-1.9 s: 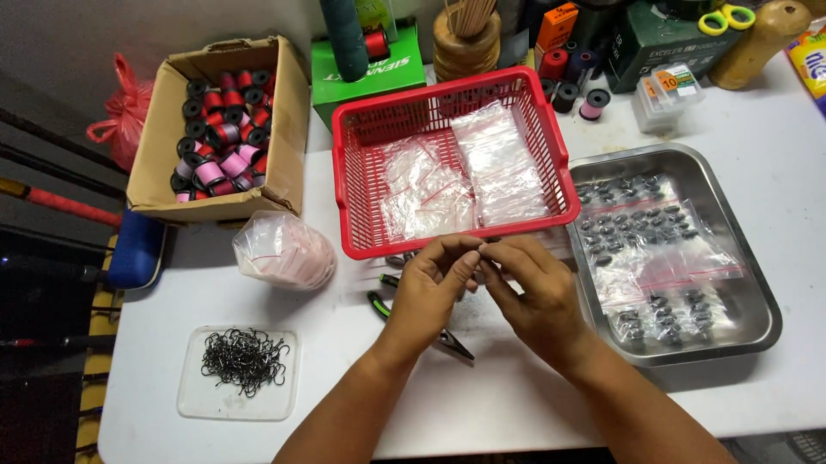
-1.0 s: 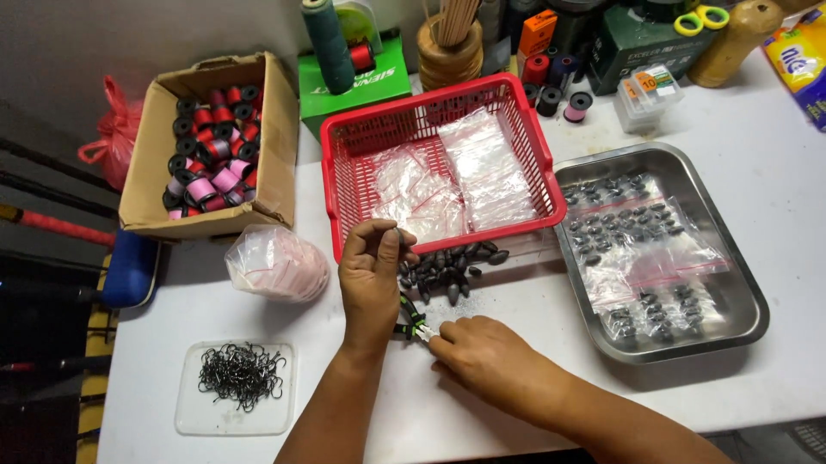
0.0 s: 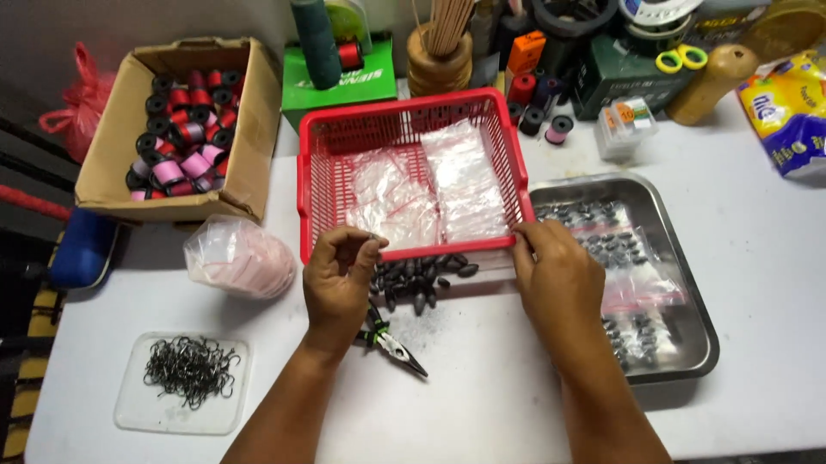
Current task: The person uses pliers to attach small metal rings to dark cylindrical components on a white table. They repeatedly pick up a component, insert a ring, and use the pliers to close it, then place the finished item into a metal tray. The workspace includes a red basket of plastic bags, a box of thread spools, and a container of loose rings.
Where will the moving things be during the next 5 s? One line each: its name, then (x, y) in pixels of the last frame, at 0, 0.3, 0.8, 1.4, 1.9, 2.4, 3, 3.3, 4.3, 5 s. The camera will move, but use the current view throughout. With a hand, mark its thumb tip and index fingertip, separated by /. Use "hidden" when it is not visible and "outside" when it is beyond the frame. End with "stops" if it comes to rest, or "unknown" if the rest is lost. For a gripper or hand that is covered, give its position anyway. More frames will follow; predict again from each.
dark oval lead sinker: (381, 242) (379, 240) (373, 238) (385, 260) (387, 260) (401, 269) (430, 287) (434, 283) (439, 286) (433, 277)
left hand: (377, 242)/(368, 237) (375, 243)/(366, 237) (371, 243)/(362, 230) (384, 261)/(378, 251) (385, 266)/(376, 258) (410, 279)/(396, 254) (437, 293)/(434, 277) (437, 290)/(432, 272) (436, 291)/(433, 275) (432, 285)/(431, 272)
right hand: (520, 240)/(516, 236) (574, 202)/(559, 198) (551, 219)/(544, 225) (516, 208)/(522, 220) (506, 220)/(508, 227) (455, 275)/(451, 263) (429, 297)/(421, 283) (430, 292)/(425, 284) (469, 285)/(461, 283) (480, 293)/(462, 272)

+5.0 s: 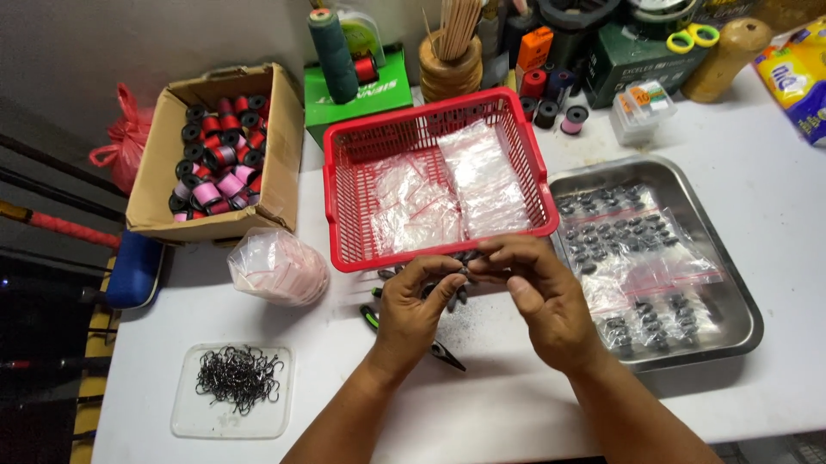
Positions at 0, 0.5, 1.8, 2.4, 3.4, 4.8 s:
dark oval lead sinker: (465, 269) (464, 265) (437, 325) (423, 318) (433, 307) (380, 294)
left hand: (464, 278)/(462, 266) (449, 268)/(458, 264) (432, 327)/(437, 328) (416, 322)/(419, 318) (426, 313)/(428, 309) (378, 297)/(384, 296)
right hand: (514, 279)/(493, 261) (506, 291)/(488, 271) (456, 294)/(462, 291) (465, 296)/(475, 293) (443, 307)/(454, 310) (497, 259)/(512, 268)

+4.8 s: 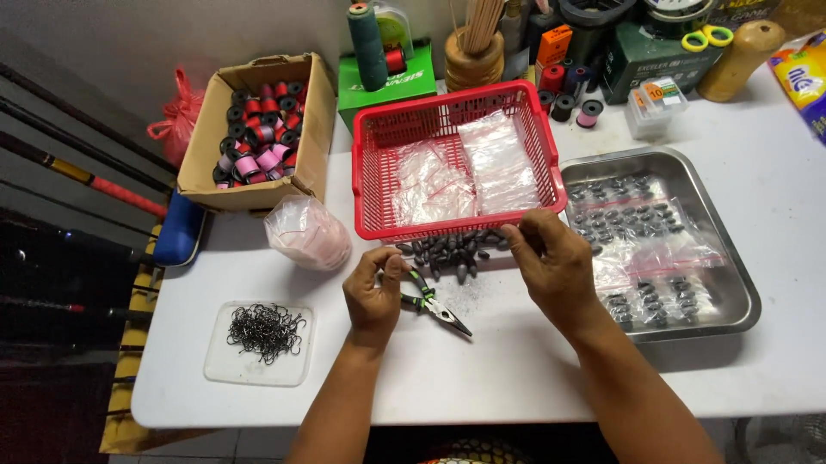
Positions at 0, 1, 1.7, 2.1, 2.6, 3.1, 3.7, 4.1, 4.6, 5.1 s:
dark oval lead sinker: (399, 254) (464, 241) (470, 245) (461, 245) (462, 246) (464, 251) (466, 257) (463, 260) stops
left hand: (397, 256)/(402, 256) (463, 246)/(461, 233) (467, 249)/(469, 238) (463, 250)/(464, 237) (468, 251)/(460, 241) (470, 250)/(472, 251) (462, 247)/(476, 272) (457, 250)/(459, 281) (459, 256)/(462, 288) (459, 256)/(465, 288)
right hand: (506, 224)/(519, 232) (487, 241)/(479, 227) (470, 250)/(480, 238) (506, 247)/(493, 238) (503, 246)/(490, 238) (466, 256)/(462, 242) (466, 261)/(467, 259) (468, 266)/(470, 263) stops

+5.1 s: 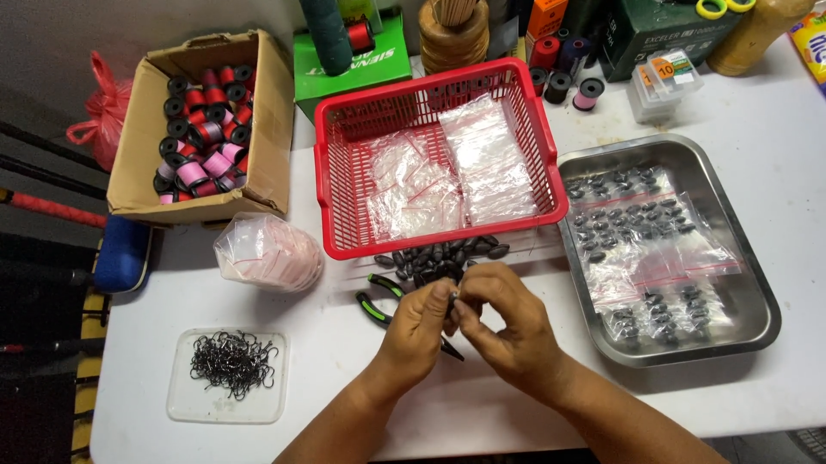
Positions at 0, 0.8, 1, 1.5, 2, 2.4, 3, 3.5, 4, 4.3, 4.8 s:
dark oval lead sinker: (453, 298) (446, 277) (447, 281) (486, 264) (437, 300) hidden hidden hidden (474, 264) stops
green and black pliers: (416, 326) (416, 326) (416, 326) (416, 326) (409, 330) (406, 327) (399, 327) (396, 316) (369, 363) stops
left hand: (445, 288)/(454, 321) (435, 275)/(463, 266) (444, 279)/(475, 262) (362, 271)/(375, 249) (396, 301)/(412, 288) (395, 298)/(405, 287) (394, 298)/(405, 288) (395, 301)/(404, 291) (433, 297)/(434, 277) (477, 293)/(468, 264) (471, 292)/(471, 270)
right hand: (457, 307)/(462, 299) (457, 285)/(451, 269) (459, 285)/(452, 278) (493, 269)/(491, 262) (442, 300)/(429, 287) (441, 328)/(431, 324) (424, 330)/(425, 335) (423, 328)/(415, 335) (482, 272)/(472, 252) (494, 269)/(480, 259) (490, 267)/(475, 259)

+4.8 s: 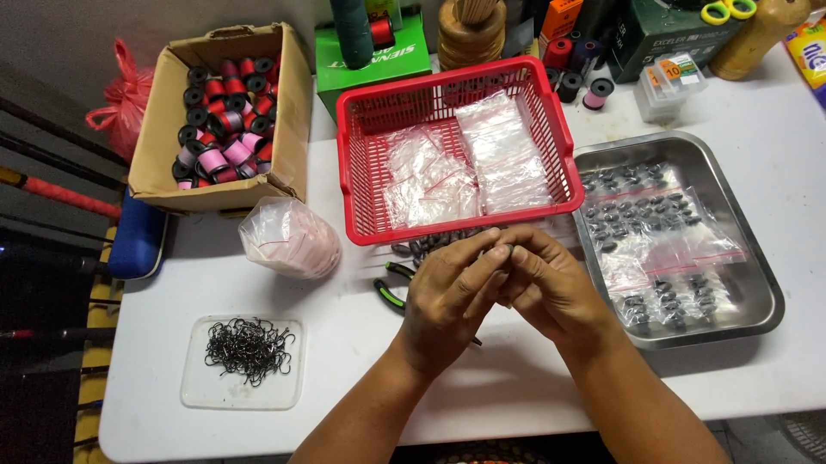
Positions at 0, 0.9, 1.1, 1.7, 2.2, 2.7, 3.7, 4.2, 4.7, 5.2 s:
dark oval lead sinker: (507, 249) hidden hidden hidden hidden (539, 207) (565, 206) (547, 218) stops
green and black pliers: (416, 304) (422, 313) (420, 312) (420, 313) (428, 313) stops
left hand: (503, 271)/(508, 246) (418, 284)/(424, 282) (416, 285)/(424, 282) (420, 288)/(426, 284) (416, 286)/(426, 275) (527, 241)/(524, 211) (552, 235)/(571, 204) (531, 259)/(556, 218) (513, 261)/(513, 243) (515, 264)/(513, 254)
right hand: (514, 252)/(499, 245) (449, 318)/(451, 325) (449, 316)/(447, 329) (438, 309)/(436, 317) (509, 223)/(501, 210) (555, 204)/(533, 202) (581, 204)/(559, 199) (551, 219)/(534, 213) (563, 208)/(539, 217) (560, 208)/(534, 230)

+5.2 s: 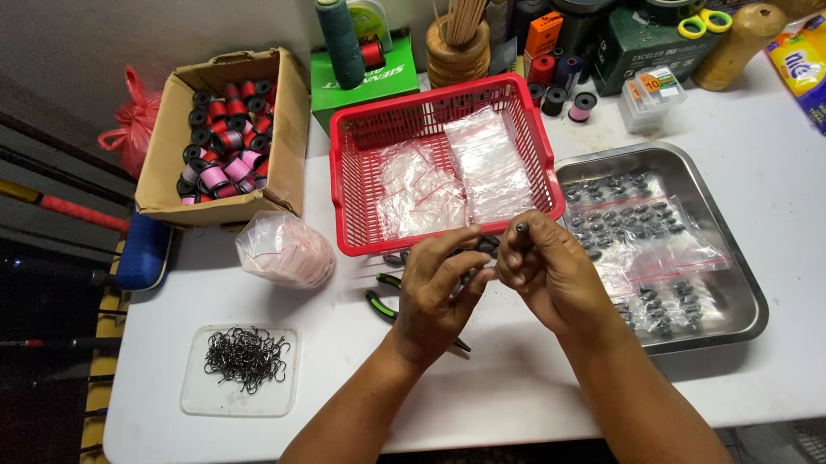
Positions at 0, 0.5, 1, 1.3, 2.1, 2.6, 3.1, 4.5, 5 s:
dark oval lead sinker: (523, 229) (481, 256) (472, 252) (470, 257) (525, 234) hidden hidden (480, 240) (480, 244)
left hand: (491, 270)/(488, 260) (482, 262)/(477, 247) (461, 243)/(480, 243) (466, 239)/(495, 240) (421, 280)/(431, 247) (397, 317)/(411, 286) (397, 316)/(408, 286) (482, 280)/(478, 239) (490, 286)/(476, 237)
right hand: (535, 216)/(511, 238) (491, 240)/(485, 272) (483, 256)/(483, 242) (477, 263)/(474, 244) (521, 243)/(528, 220) (440, 330)/(434, 328) (431, 325)/(431, 331) (487, 234)/(473, 239) (484, 235)/(470, 240)

